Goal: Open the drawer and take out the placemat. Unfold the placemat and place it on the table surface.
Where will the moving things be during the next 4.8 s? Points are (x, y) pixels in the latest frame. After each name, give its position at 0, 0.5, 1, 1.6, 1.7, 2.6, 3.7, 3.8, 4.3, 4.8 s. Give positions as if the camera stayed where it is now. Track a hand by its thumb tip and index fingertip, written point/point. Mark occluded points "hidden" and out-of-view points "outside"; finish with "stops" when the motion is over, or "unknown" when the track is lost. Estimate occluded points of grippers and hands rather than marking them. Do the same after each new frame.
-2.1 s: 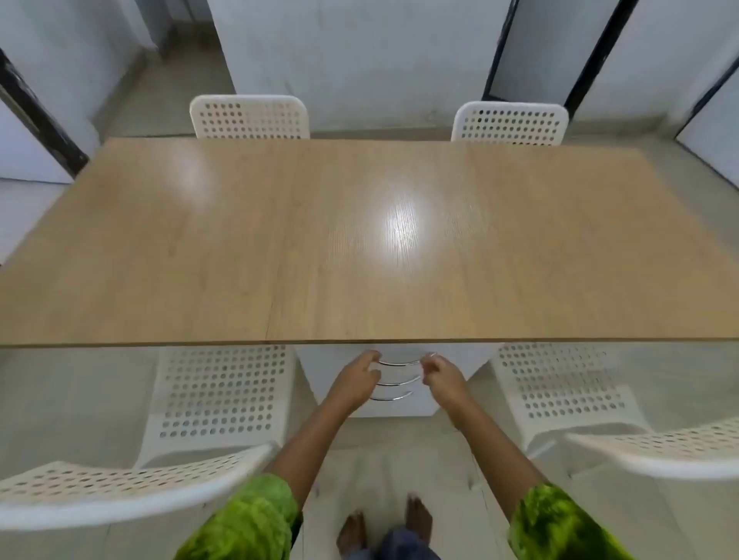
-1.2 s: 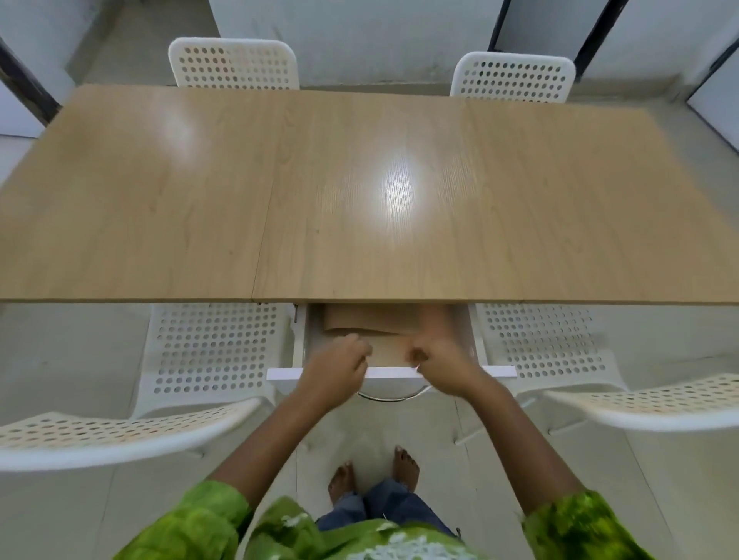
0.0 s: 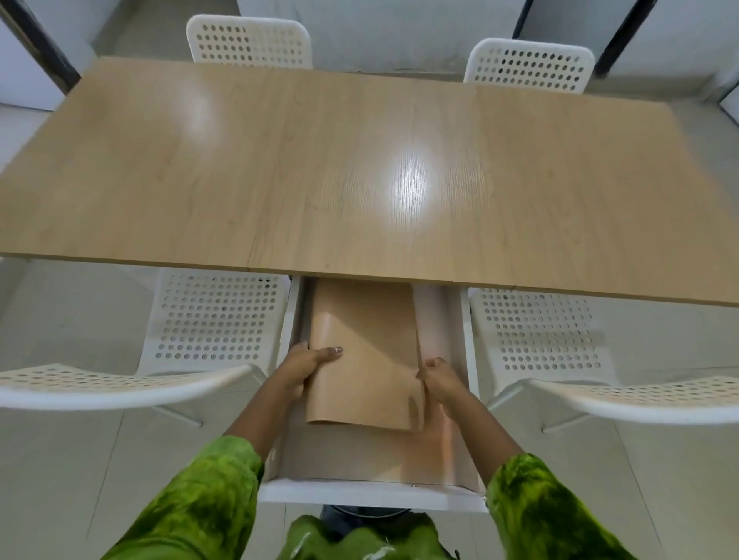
stack of tan placemats: (365, 356) (391, 380) (428, 351) (401, 275) (399, 256) (373, 151) (369, 157) (368, 158) (473, 160) (473, 160)
left hand: (345, 353)/(329, 351) (360, 384)/(334, 378) (479, 299)/(430, 271) (460, 224)/(428, 203) (432, 201)/(424, 193) (349, 233)/(348, 230) (316, 210)/(334, 221) (316, 211)/(334, 222) (315, 212)/(334, 220) (344, 188)/(326, 202)
right hand: (418, 375)/(420, 367) (429, 355)/(426, 352) (412, 260)/(409, 288) (413, 189)/(400, 214) (414, 177)/(395, 197) (423, 65)/(410, 41) (355, 245)/(365, 218) (358, 244)/(365, 218) (361, 232)/(367, 226) (376, 215)/(381, 228)

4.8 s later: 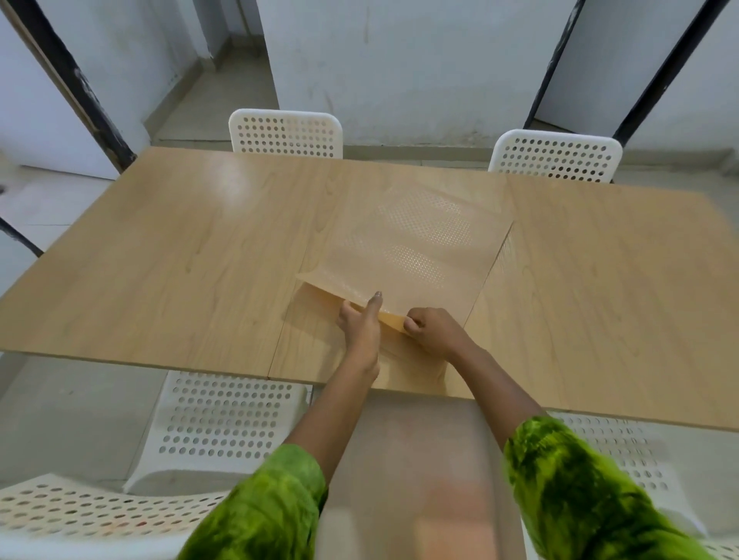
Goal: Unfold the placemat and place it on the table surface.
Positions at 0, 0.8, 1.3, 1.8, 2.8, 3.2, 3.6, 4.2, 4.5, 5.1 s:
tan placemat: (410, 256) (493, 237) (633, 278) outside (731, 348) (730, 348) (733, 350) (738, 347) stops
left hand: (377, 295)/(356, 302) (427, 251)/(442, 232) (526, 277)/(530, 249) (686, 298)/(657, 281) (604, 333)/(576, 310) (602, 337)/(577, 324) (599, 335)/(576, 327) (697, 309)/(667, 283) (648, 298)/(616, 272) (689, 364)/(656, 333)
right hand: (410, 322)/(416, 337) (587, 254)/(580, 251) outside/(734, 297) outside outside outside outside (681, 298)/(668, 278) outside (738, 374)/(728, 342)

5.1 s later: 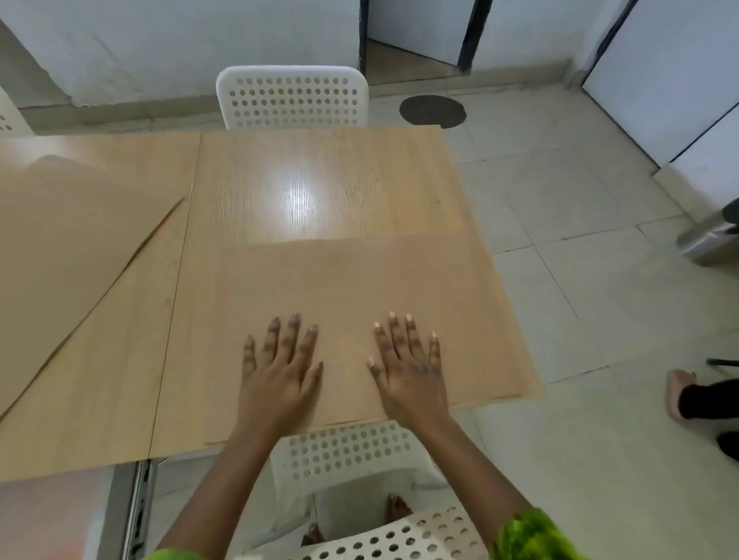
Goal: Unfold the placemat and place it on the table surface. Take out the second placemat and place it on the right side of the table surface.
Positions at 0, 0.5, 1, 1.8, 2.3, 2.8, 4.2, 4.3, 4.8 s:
left hand: (318, 361)/(308, 324) (276, 354)/(258, 314) (157, 430)/(178, 409) outside outside outside outside outside outside
right hand: (373, 360)/(382, 318) (458, 340)/(472, 309) (297, 403)/(279, 399) outside outside outside outside outside outside

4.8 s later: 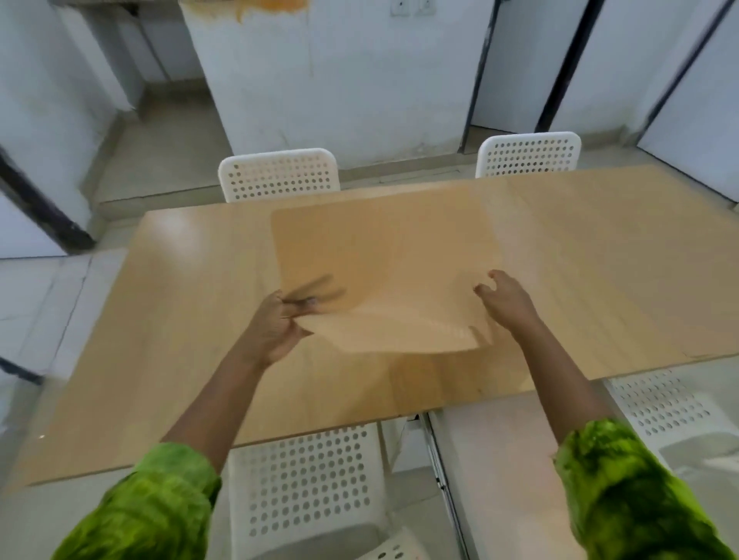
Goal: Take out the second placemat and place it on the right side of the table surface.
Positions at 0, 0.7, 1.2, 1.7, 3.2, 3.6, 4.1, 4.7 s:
tan placemat: (387, 271) (193, 361) (213, 364) stops
left hand: (322, 303)/(337, 281) (57, 394)/(71, 352) (99, 393)/(85, 361) (100, 397)/(93, 372) (196, 318)/(205, 295) (166, 319)/(164, 295) (187, 394)/(187, 364) (154, 380)/(146, 353)
right hand: (477, 284)/(489, 273) (335, 351)/(330, 344) (348, 348)/(356, 343) (347, 358)/(357, 352) (244, 305)/(258, 284) (291, 294)/(315, 274) (234, 382)/(261, 347) (309, 361)/(332, 338)

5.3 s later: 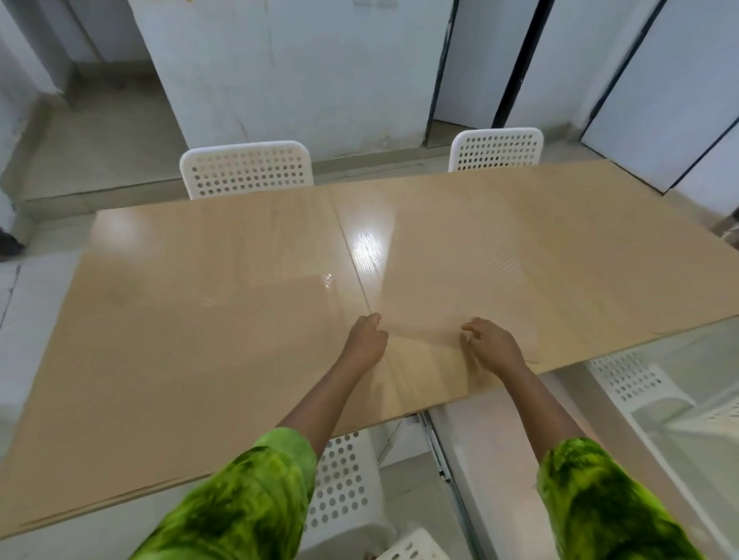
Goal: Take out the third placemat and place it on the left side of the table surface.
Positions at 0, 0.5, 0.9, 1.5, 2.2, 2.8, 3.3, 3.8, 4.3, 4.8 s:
tan placemat: (456, 271) (461, 276) (468, 273) (440, 261) (73, 406) outside outside outside (122, 136) (184, 116)
left hand: (381, 335)/(383, 327) (389, 307)/(387, 294) (434, 285)/(431, 285) (405, 274)/(408, 259) outside outside outside outside (80, 88)/(74, 82) (190, 68)/(189, 63)
right hand: (473, 336)/(463, 326) (465, 346)/(464, 324) (457, 336)/(457, 328) (489, 270)/(480, 270) (279, 327)/(284, 336) (72, 353)/(57, 353) (69, 255)/(56, 250) (79, 211)/(64, 207) (183, 185)/(173, 178) (192, 179)/(185, 170)

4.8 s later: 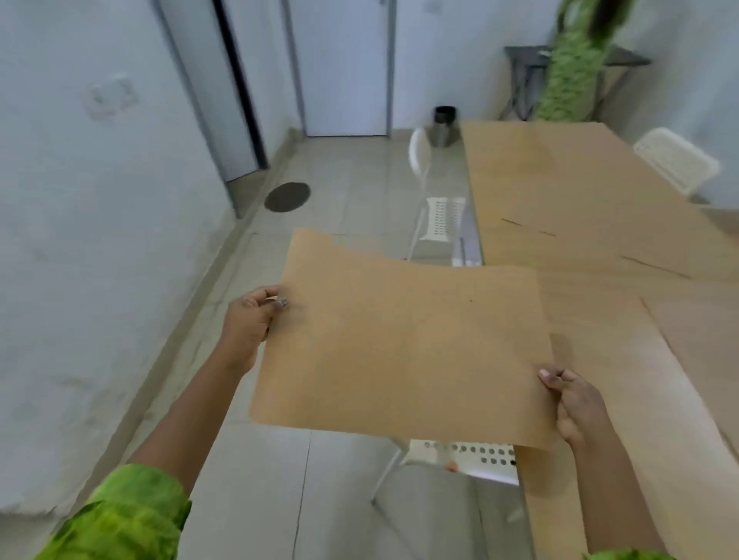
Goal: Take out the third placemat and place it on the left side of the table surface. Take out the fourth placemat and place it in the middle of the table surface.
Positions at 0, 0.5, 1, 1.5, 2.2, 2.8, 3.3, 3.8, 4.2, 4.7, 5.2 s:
tan placemat: (406, 346) (494, 347) (577, 356) (577, 367) (585, 369) stops
left hand: (285, 301)/(293, 292) (420, 255)/(440, 240) (543, 267)/(559, 260) (542, 303)/(562, 287) (553, 297)/(571, 290) (553, 296)/(568, 289) (634, 359)/(669, 367) (624, 334)/(657, 333) (560, 358)/(583, 365) (564, 334)/(593, 334) (535, 242)/(542, 251)
right hand: (538, 374)/(541, 371) (606, 478)/(608, 476) (624, 514)/(628, 511) (603, 534)/outside (614, 531)/outside (625, 532)/(633, 558) (663, 402)/(699, 413) (702, 484)/outside (571, 389)/(615, 416) (600, 467)/(651, 511) (548, 299)/(547, 287)

